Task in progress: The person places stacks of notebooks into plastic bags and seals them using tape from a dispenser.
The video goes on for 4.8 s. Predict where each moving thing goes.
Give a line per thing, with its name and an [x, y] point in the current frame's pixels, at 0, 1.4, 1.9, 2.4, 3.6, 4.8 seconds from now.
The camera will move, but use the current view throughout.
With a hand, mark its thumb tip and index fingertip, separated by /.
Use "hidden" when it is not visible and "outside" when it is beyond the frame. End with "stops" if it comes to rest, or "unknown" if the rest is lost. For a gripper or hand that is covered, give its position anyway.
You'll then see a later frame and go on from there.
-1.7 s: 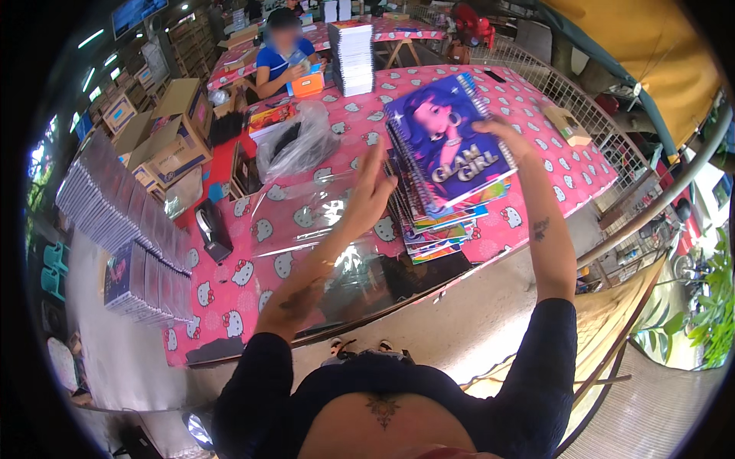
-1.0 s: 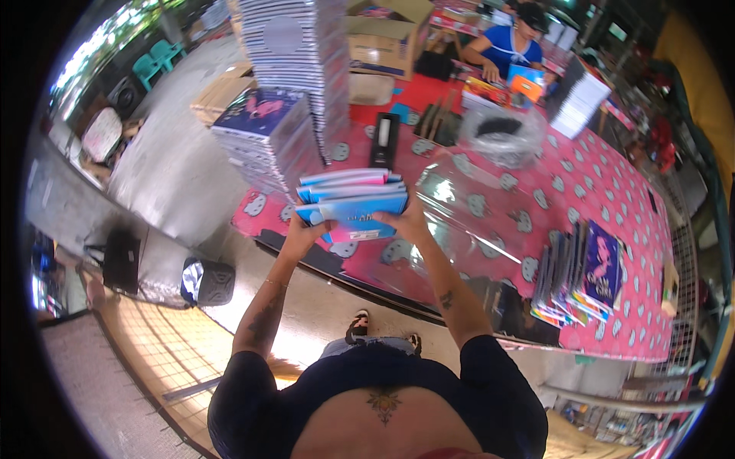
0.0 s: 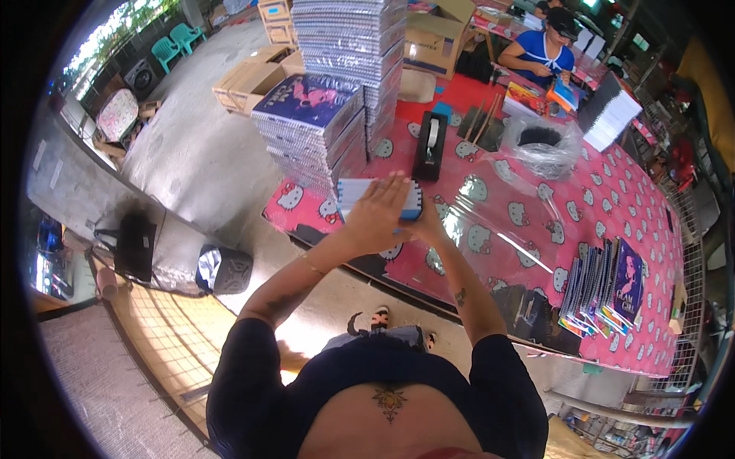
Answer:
stack of spiral notebooks: [379, 202] [507, 239] stops
clear plastic wrapping sheet: [505, 235] [505, 235] [496, 249] [501, 251] [506, 227] [503, 229]
left hand: [408, 228]/[406, 174] [486, 219]/[473, 216] [468, 211]/[464, 224] [463, 248]/[462, 239] [461, 247]/[460, 235] [518, 188]/[518, 188]
right hand: [391, 225]/[406, 186] [533, 262]/[535, 266] [492, 316]/[491, 308] [502, 298]/[506, 294] [542, 253]/[545, 253] [484, 267]/[502, 247]

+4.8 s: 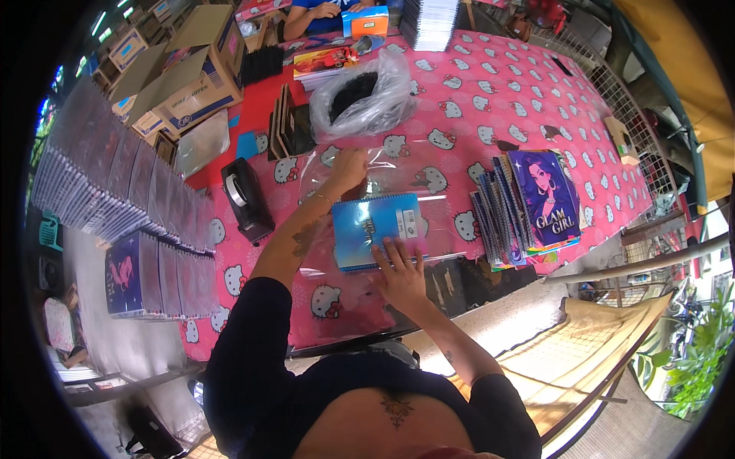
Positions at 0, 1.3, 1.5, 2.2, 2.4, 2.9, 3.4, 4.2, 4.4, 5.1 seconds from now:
stack of spiral notebooks: [377, 232] [377, 232] [377, 232] [377, 232] [377, 232] [377, 232] [377, 232] [377, 223] [359, 226] [354, 247]
clear plastic wrapping sheet: [377, 212] [378, 210] [380, 212] [374, 224] [371, 225] [371, 229] [375, 230] [375, 218] [357, 217] [353, 236]
left hand: [365, 162]/[364, 161] [370, 163]/[370, 155] [372, 159]/[373, 157] [380, 241]/[380, 227] [382, 248]/[384, 227] [240, 211]/[243, 212] [336, 232]/[332, 233] [358, 261]/[356, 240] [321, 245]/[317, 221] [245, 230]/[240, 226]
right hand: [374, 278]/[377, 248] [377, 278]/[377, 250] [375, 277]/[378, 247] [381, 266]/[389, 229] [395, 260]/[389, 230] [399, 266]/[392, 239] [396, 264]/[393, 244] [385, 167]/[386, 179] [407, 161]/[394, 185] [327, 251]/[319, 212]

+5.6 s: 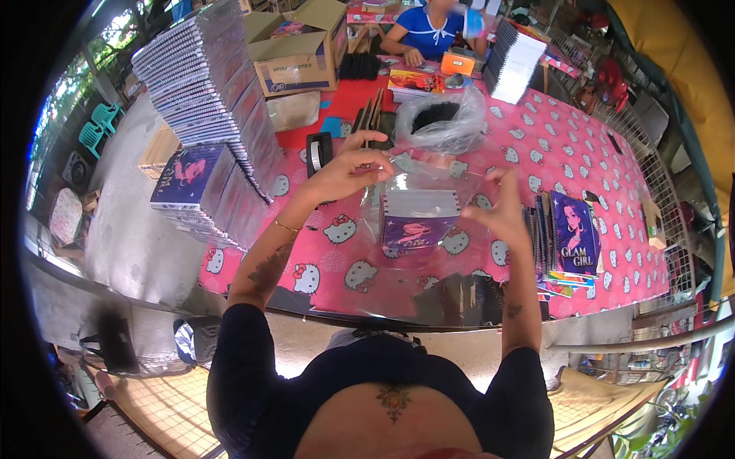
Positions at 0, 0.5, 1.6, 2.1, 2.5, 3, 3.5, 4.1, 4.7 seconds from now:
left hand: [388, 180]/[391, 175] [409, 174]/[396, 149] [401, 196]/[393, 170] [316, 197]/[318, 194] [415, 183]/[411, 177] [428, 169]/[424, 155] [401, 226]/[402, 196] [411, 180]/[406, 182] [430, 184]/[418, 149]
right hand: [457, 210]/[468, 176] [448, 186]/[445, 164] [431, 198]/[428, 186] [429, 196]/[422, 173] [431, 199]/[435, 161] [400, 261]/[400, 243] [423, 219]/[425, 200] [427, 197]/[423, 181] [439, 187]/[442, 170]

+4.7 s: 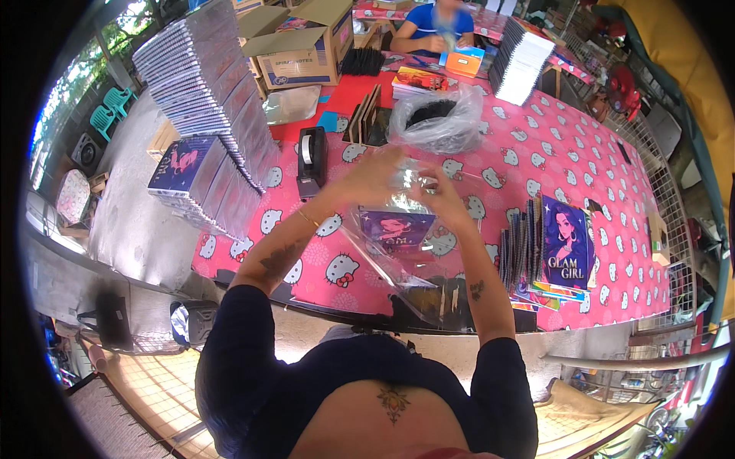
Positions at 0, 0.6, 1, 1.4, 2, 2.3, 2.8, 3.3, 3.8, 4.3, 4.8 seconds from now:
stack of spiral notebooks: [396, 223] [401, 207] [403, 231] [386, 240] [387, 241] [397, 241] [402, 230] [394, 237] [392, 236] [395, 229] [397, 228]
clear plastic wrapping sheet: [399, 213] [399, 198] [405, 212] [393, 224] [396, 222] [400, 220] [405, 212] [393, 218] stops
left hand: [409, 182]/[399, 146] [383, 233]/[357, 195] [366, 191]/[365, 175] [295, 170]/[297, 172] [354, 203]/[362, 196] [379, 199]/[384, 193] [394, 250]/[415, 214] [376, 206]/[380, 191] [380, 231]/[387, 204] [308, 177]/[304, 178] [302, 175]/[296, 175]
right hand: [418, 185]/[424, 167] [409, 238]/[402, 220] [439, 198]/[438, 182] [363, 233]/[365, 205] [364, 239]/[364, 204] [419, 251]/[425, 215] [418, 189]/[415, 177] [402, 221]/[394, 178] [408, 235]/[405, 218] [410, 202]/[409, 190] [415, 203]/[415, 189]

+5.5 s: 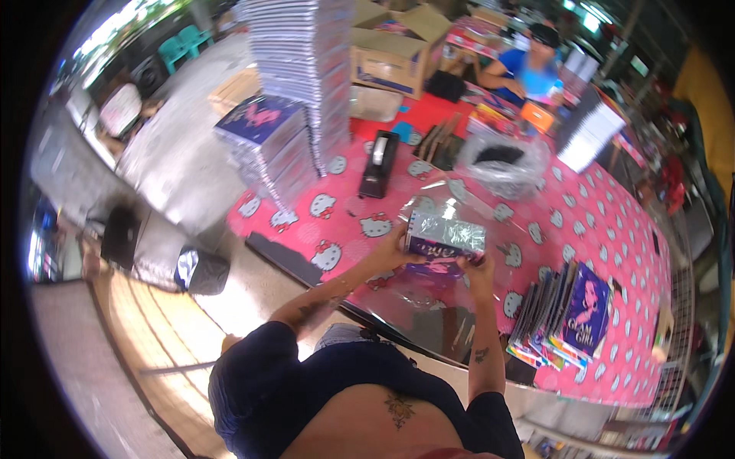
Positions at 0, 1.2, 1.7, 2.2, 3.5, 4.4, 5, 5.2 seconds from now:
stack of spiral notebooks: [443, 244] [249, 105] stops
stack of spiral notebooks: [583, 310] [587, 309] [614, 307] [335, 208] [298, 224] [446, 254] stops
clear plastic wrapping sheet: [444, 240] [251, 108] stops
left hand: [416, 257]/[414, 224] [561, 296]/[556, 286] [552, 300]/[585, 288] [320, 230]/[313, 197] [296, 236]/[289, 200] [415, 245]/[407, 231] [376, 284]/[381, 281] [384, 271]/[390, 267]
right hand: [453, 260]/[470, 235] [601, 298]/[594, 302] [639, 300]/[627, 292] [370, 224]/[401, 185] [309, 243]/[333, 200] [476, 285]/[475, 288] [435, 323]/[437, 317] [444, 319]/[447, 316]

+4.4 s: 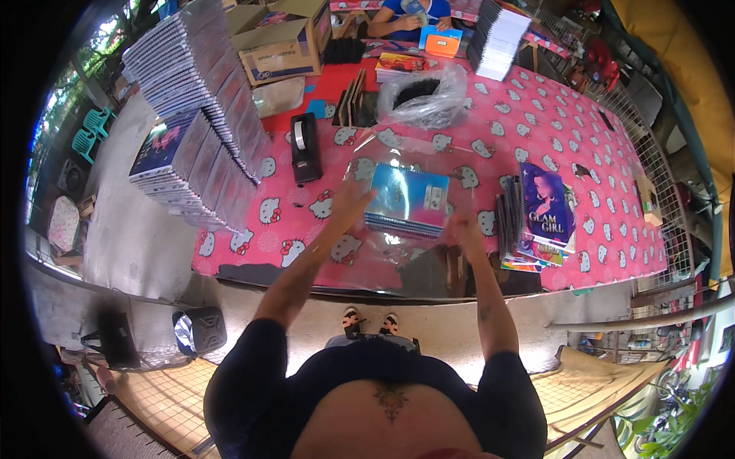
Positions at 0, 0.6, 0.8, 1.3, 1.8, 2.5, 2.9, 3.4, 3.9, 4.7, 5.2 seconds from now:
clear plastic wrapping sheet: [408, 207] [407, 210] [409, 205] [411, 194] [411, 197] [408, 187] [410, 196] [403, 189] [412, 199] [409, 200] [402, 198]
left hand: [376, 204]/[363, 195] [354, 256]/[357, 252] [356, 241]/[360, 235] [374, 187]/[365, 189] [416, 154]/[415, 154] [416, 149]/[415, 145] [404, 202]/[406, 194] [413, 205]/[414, 202] [316, 177]/[319, 172] [408, 194]/[401, 200] [405, 219]/[392, 212]
right hand: [450, 220]/[450, 223] [426, 272]/[426, 265] [433, 264]/[434, 260] [379, 284]/[370, 256] [389, 236]/[394, 208] [388, 235]/[391, 206] [381, 234]/[390, 207] [417, 217]/[426, 192] [420, 234]/[427, 211] [414, 233]/[423, 210] [413, 199]/[419, 185]

